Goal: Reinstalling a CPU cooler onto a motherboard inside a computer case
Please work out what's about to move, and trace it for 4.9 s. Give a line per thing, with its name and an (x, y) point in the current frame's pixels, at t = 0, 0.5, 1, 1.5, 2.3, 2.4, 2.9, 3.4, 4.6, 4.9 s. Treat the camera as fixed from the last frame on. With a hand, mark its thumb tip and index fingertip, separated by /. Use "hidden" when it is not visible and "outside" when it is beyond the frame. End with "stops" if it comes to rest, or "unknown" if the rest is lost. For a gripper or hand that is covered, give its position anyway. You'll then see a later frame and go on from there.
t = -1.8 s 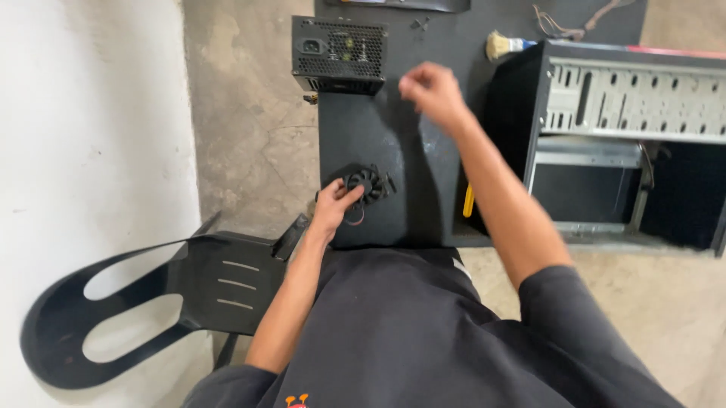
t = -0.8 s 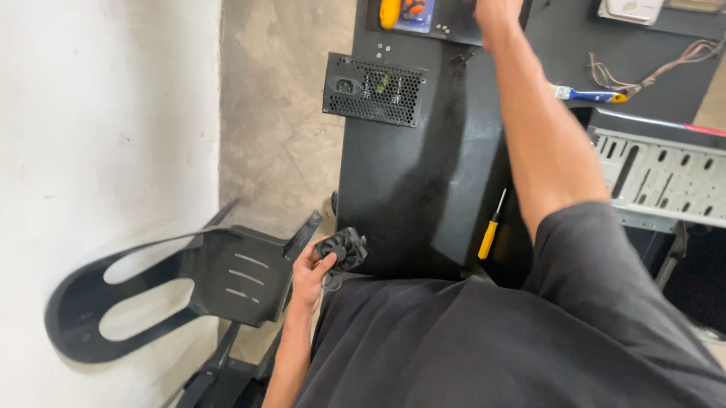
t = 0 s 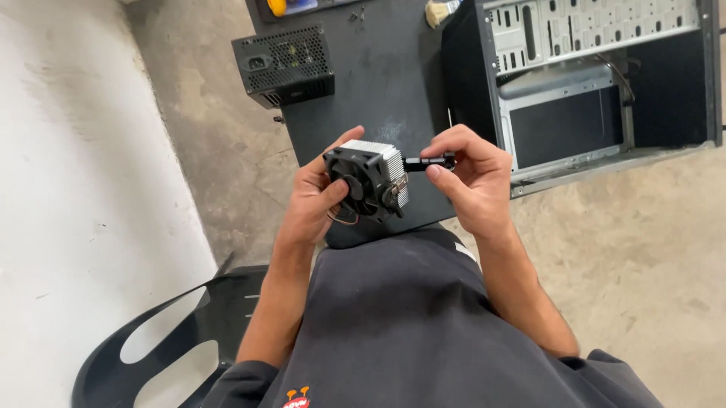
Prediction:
CPU cooler with black fan: (365, 179) (364, 184) (365, 174) (378, 185) (378, 184) (377, 185) (372, 184) (368, 178) (381, 164) (394, 156)
black plastic retention bracket: (429, 162) (434, 173) (445, 164) (435, 180) (431, 188) (427, 187) (421, 183) (410, 175) (404, 167) hidden
left hand: (349, 182)/(355, 142) (341, 181)/(358, 139) (340, 173)/(355, 123) (351, 176)/(364, 125) (354, 177)/(363, 127) (353, 179)/(362, 130) (352, 184)/(355, 133) (355, 183)/(355, 138) (374, 166)/(361, 157) (380, 158)/(371, 150)
right hand: (426, 163)/(426, 149) (435, 172)/(438, 159) (449, 159)/(457, 131) (435, 176)/(432, 139) (431, 184)/(428, 151) (429, 182)/(423, 149) (427, 177)/(432, 151) (415, 172)/(415, 160) (399, 156)/(398, 158) (405, 153)/(405, 153)

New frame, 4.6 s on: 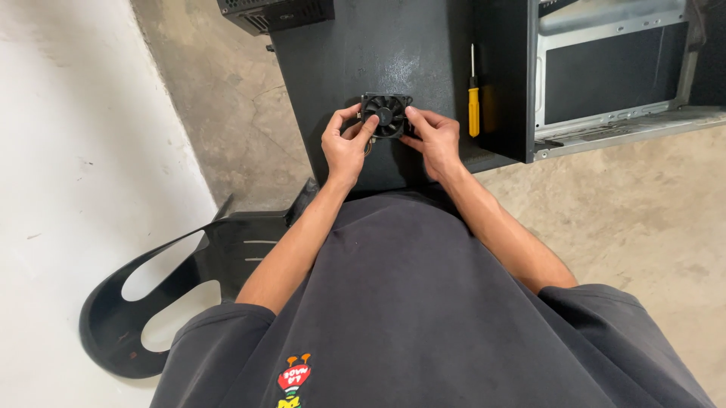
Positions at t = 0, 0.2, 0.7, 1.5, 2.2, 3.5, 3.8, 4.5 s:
CPU cooler with black fan: (385, 116) (400, 107) (423, 91) (417, 123) (421, 115) (393, 120) stops
black plastic retention bracket: hidden hidden hidden hidden outside (329, 139) stops
left hand: (375, 118)/(361, 106) (383, 110)/(373, 98) outside outside outside (330, 130)/(321, 110) stops
right hand: (405, 107)/(405, 109) (413, 104)/(414, 102) (441, 94)/(434, 95) (438, 119)/(432, 116) (444, 110)/(434, 104) (417, 112)/(404, 114) (411, 109)/(400, 111) (410, 112)/(398, 111)

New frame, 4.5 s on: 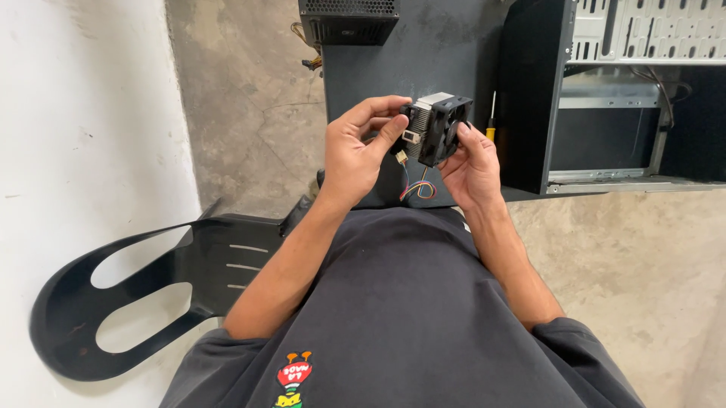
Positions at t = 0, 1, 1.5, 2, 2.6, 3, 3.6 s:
CPU cooler with black fan: (438, 129) (378, 102) (360, 74) (360, 70) stops
black plastic retention bracket: (404, 125) (358, 103) (337, 74) (336, 69) (337, 70) (335, 73) (340, 69)
left hand: (406, 116)/(405, 100) (365, 106)/(353, 103) (347, 77)/(331, 73) (349, 76)/(330, 67) (338, 72)/(328, 66) (326, 69)/(322, 66) (345, 68)/(333, 66)
right hand: (457, 126)/(448, 123) (389, 98)/(396, 93) (369, 73)/(380, 72) (371, 69)/(381, 67) (389, 60)/(384, 66) (397, 63)/(395, 62) (393, 64)/(394, 62)

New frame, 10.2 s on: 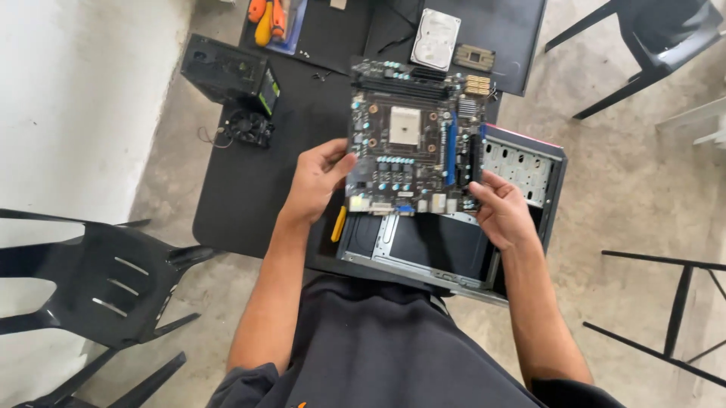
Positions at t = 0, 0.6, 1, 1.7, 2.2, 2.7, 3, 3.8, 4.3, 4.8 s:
motherboard: (415, 141) (246, 214) (270, 209) (268, 201) stops
square silver CPU chip: (338, 3) hidden hidden hidden hidden hidden hidden (336, 6) (267, 78) (228, 207)
left hand: (356, 153)/(361, 140) (192, 222)/(200, 210) (223, 210)/(229, 203) (224, 207)/(223, 198) (219, 206)/(217, 196) (204, 191)/(204, 188) (202, 185)/(205, 188) (204, 185)/(216, 193) (204, 185)/(212, 193) (208, 217)/(201, 184)
right hand: (480, 187)/(480, 176) (270, 256)/(288, 245) (288, 246)/(305, 243) outside outside/(6, 315) (203, 205)/(217, 194) (305, 92)/(307, 82) (340, 17)/outside (270, 85)/(284, 66) (228, 223)/(232, 181)

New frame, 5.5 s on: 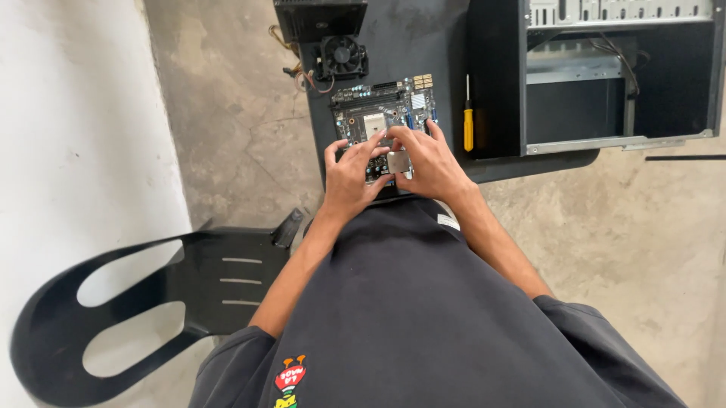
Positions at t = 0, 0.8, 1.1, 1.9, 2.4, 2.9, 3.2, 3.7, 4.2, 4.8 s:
square silver CPU chip: (398, 162) (364, 171) (350, 168) (345, 168) (363, 135) (378, 121) stops
left hand: (393, 174)/(382, 132) (366, 183)/(331, 146) (354, 180)/(321, 150) (351, 180)/(312, 148) (367, 147)/(342, 105) (377, 132)/(364, 88) (373, 134)/(362, 89) (374, 132)/(365, 92) (376, 134)/(367, 93) (373, 139)/(363, 94)
right hand: (400, 176)/(388, 134) (391, 139)/(392, 95) (383, 139)/(388, 86) (386, 127)/(381, 81) (384, 100)/(385, 86) (384, 103)/(389, 86) (384, 103)/(389, 85) (384, 104)/(388, 87) (384, 106)/(389, 89) (384, 117)/(395, 84)

